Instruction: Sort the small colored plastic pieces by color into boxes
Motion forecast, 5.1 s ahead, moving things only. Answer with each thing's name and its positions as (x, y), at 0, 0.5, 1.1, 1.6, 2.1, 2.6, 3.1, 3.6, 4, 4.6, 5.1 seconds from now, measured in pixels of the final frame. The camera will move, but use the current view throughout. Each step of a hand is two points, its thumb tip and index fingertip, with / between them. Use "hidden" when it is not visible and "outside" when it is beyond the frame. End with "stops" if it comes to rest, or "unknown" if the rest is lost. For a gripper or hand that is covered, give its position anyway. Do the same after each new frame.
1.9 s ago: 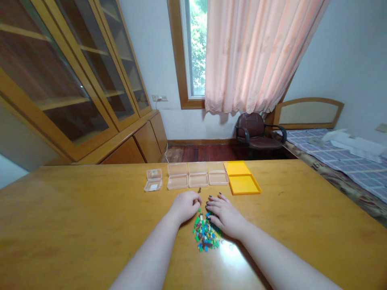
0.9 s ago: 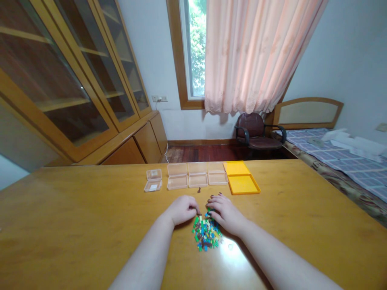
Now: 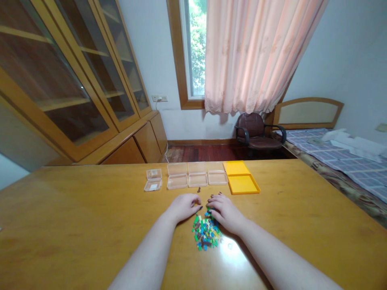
pile of small colored plastic pieces: (207, 231) (207, 231) (207, 231) (207, 231) (207, 231) (207, 231) (207, 231) (199, 235) (197, 234) (209, 220) (223, 204)
left hand: (200, 207)/(200, 205) (197, 196)/(197, 199) (192, 205)/(200, 199) (192, 198)/(199, 194) (195, 205)/(204, 201) (199, 209)/(207, 205) (195, 200)/(201, 193) (192, 193)/(196, 183) (190, 191)/(194, 182) (207, 229)/(203, 203) (224, 210)/(215, 191)
right hand: (210, 212)/(206, 208) (209, 217)/(204, 209) (206, 233)/(198, 214) (205, 234)/(197, 214) (213, 205)/(211, 194) (215, 203)/(212, 196) (209, 233)/(202, 204) (196, 250)/(189, 214) (195, 234)/(189, 215) (217, 202)/(212, 194) (227, 190)/(222, 187)

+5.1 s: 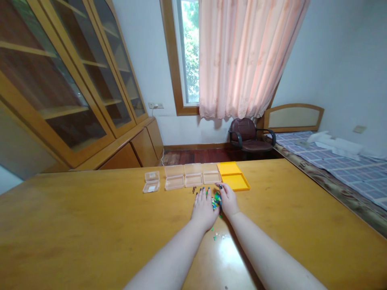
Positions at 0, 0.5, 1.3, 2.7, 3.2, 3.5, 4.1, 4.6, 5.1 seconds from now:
pile of small colored plastic pieces: (216, 201) (218, 202) (209, 201) stops
left hand: (218, 207)/(209, 191) (220, 215)/(215, 194) (194, 201)/(201, 195) (198, 201)/(203, 197) (194, 202)/(199, 195) (193, 201)/(197, 194) (201, 203)/(206, 196) (197, 199)/(198, 192) (199, 201)/(206, 198)
right hand: (220, 188)/(216, 185) (230, 184)/(222, 183) (211, 200)/(208, 189) (207, 208)/(205, 195) (207, 209)/(203, 197) (207, 207)/(205, 194) (210, 200)/(208, 192) (209, 200)/(208, 192) (207, 204)/(205, 193)

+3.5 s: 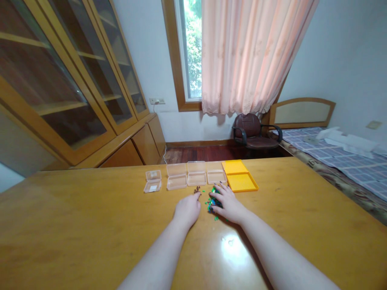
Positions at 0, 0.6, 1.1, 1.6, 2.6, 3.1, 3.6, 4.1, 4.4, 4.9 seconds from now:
left hand: (197, 202)/(201, 194) (205, 205)/(211, 197) (201, 200)/(202, 192) (203, 202)/(210, 199) (200, 205)/(203, 201) (204, 206)/(208, 195) (202, 205)/(205, 195) (202, 206)/(210, 198) (205, 207)/(213, 200) (202, 205)/(208, 197)
right hand: (212, 209)/(210, 195) (215, 201)/(213, 192) (214, 202)/(213, 192) (212, 206)/(210, 193) (214, 204)/(211, 195) (212, 208)/(209, 193) (211, 208)/(210, 192) (216, 202)/(210, 198) stops

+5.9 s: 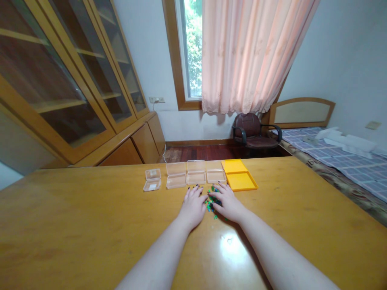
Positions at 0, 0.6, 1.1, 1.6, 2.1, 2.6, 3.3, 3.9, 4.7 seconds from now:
right hand: (213, 205)/(209, 195) (212, 203)/(210, 190) (213, 202)/(210, 192) (216, 201)/(210, 196) (220, 198)/(214, 199) stops

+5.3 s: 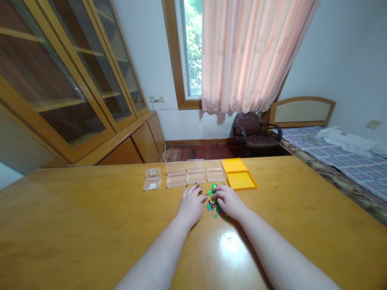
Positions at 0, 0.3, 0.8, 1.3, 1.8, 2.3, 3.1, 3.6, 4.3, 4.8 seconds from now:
left hand: (200, 201)/(207, 197) (203, 203)/(211, 200) (201, 201)/(208, 197) (204, 203)/(211, 206) (199, 199)/(205, 197) (205, 204)/(212, 206) (198, 199)/(205, 195) (199, 199)/(206, 195) (206, 204)/(213, 206) (207, 206)/(214, 207)

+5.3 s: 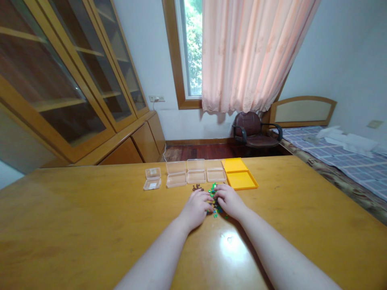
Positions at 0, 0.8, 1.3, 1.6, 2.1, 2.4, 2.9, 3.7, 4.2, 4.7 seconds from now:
left hand: (210, 208)/(215, 213) (204, 201)/(210, 200) (203, 201)/(209, 202) (208, 204)/(212, 203) (209, 204)/(212, 204) (206, 200)/(209, 199) (201, 199)/(207, 198) (202, 200)/(208, 200) (205, 203)/(211, 203) (205, 203)/(213, 200)

